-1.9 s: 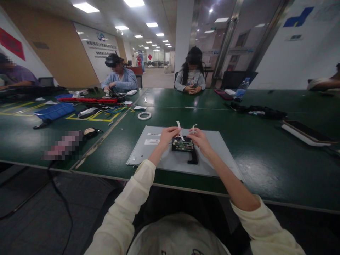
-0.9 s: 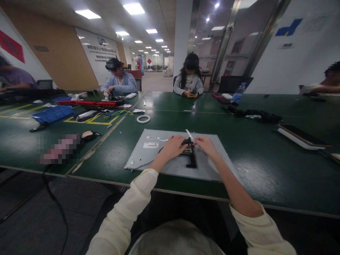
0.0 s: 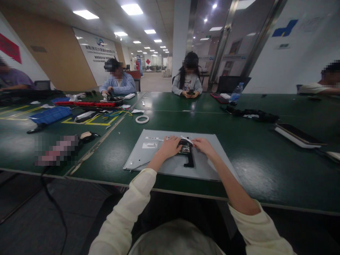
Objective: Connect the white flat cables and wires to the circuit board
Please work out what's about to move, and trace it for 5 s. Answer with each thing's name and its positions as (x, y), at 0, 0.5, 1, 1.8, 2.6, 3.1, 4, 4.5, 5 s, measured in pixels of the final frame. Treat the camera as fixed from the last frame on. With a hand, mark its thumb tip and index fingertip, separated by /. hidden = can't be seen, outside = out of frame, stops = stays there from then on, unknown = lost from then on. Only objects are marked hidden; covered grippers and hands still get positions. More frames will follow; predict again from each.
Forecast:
white flat strip: (160, 140) (160, 140) (160, 140) (171, 139) (171, 139) (171, 138) (174, 136) (166, 134) (170, 138)
left hand: (181, 146)/(182, 140) (184, 142)/(184, 138) (183, 143)/(184, 141) (164, 137)/(166, 134) (168, 138)/(168, 139) (169, 137)/(169, 138) (168, 135)/(168, 135) (161, 132)/(161, 134) (164, 137)/(165, 139)
right hand: (193, 143)/(191, 145) (193, 143)/(192, 140) (193, 144)/(193, 139) (193, 138)/(191, 139) (189, 143)/(187, 141) (181, 151)/(179, 146) (179, 150)/(181, 146) (194, 135)/(195, 137) (192, 141)/(191, 142)

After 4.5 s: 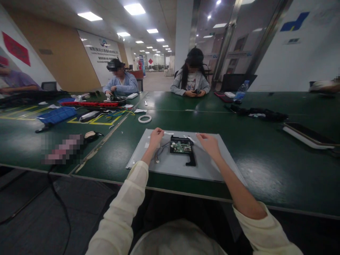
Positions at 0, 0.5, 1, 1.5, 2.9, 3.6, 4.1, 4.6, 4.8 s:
white flat strip: (168, 133) (172, 138) (173, 139) (167, 139) stops
left hand: (164, 132)/(163, 134) (167, 136)/(167, 138) (168, 136)/(168, 134) (185, 143)/(187, 134) (184, 143)/(189, 138) (184, 143)/(187, 136) (185, 144)/(187, 138) (184, 144)/(189, 140) (184, 140)/(190, 134)
right hand: (197, 135)/(198, 136) (195, 141)/(194, 142) (195, 142)/(193, 141) (196, 140)/(194, 139) (197, 143)/(195, 142) (195, 145)/(197, 143) (200, 142)/(200, 143) (198, 145)/(196, 149) (195, 143)/(193, 147)

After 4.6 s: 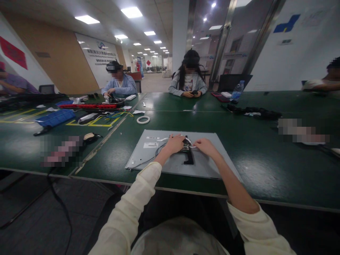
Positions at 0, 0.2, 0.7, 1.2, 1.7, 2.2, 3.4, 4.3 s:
white flat strip: (193, 147) (191, 145) (188, 149) (187, 153) (187, 157) (187, 158) (181, 156) (181, 156)
white flat strip: (163, 139) (163, 139) (163, 139) (163, 139) (163, 139) (163, 139) (168, 138) (170, 136)
left hand: (181, 143)/(186, 139) (181, 139)/(186, 133) (186, 147)/(185, 143) (182, 152)/(185, 150) (181, 154)/(184, 155) (183, 156)/(183, 152) (164, 137)/(163, 138) (167, 138)/(166, 139)
right hand: (195, 144)/(193, 148) (192, 142)/(190, 145) (187, 143)/(183, 141) (191, 150)/(187, 149) (194, 151)/(191, 149) (193, 154)/(191, 150) (199, 150)/(196, 143) (199, 145)/(196, 140)

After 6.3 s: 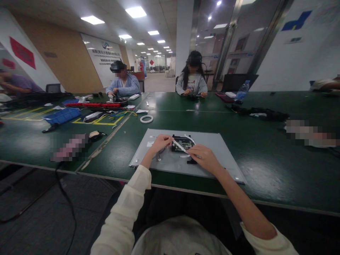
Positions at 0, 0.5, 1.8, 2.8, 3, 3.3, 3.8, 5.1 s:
white flat strip: (179, 145) (171, 135) (166, 134) (174, 134) (172, 137) (168, 146) (168, 147) (167, 142)
left hand: (174, 139)/(173, 144) (163, 131)/(163, 138) (159, 133)/(161, 135) (169, 129)/(169, 132) (167, 132)/(168, 135) (166, 139)/(166, 141) (166, 142)/(168, 140) (167, 133)/(164, 129)

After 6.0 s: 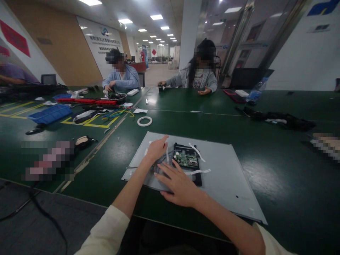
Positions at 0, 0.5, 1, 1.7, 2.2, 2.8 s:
gray display panel with circuit board: (189, 171) (189, 171) (189, 171) (199, 160) (216, 153) (266, 164)
white flat strip: (197, 152) (197, 152) (197, 152) (205, 147) (222, 144) (278, 163)
white flat strip: (199, 171) (199, 171) (199, 171) (204, 161) (215, 154) (260, 167)
white flat strip: (167, 155) (167, 155) (167, 155) (176, 147) (193, 138) (245, 144)
right hand: (162, 194)/(155, 177) (163, 192)/(156, 175) (162, 196)/(156, 180) (165, 170)/(162, 160) (178, 149)/(179, 141) (219, 142)/(222, 138)

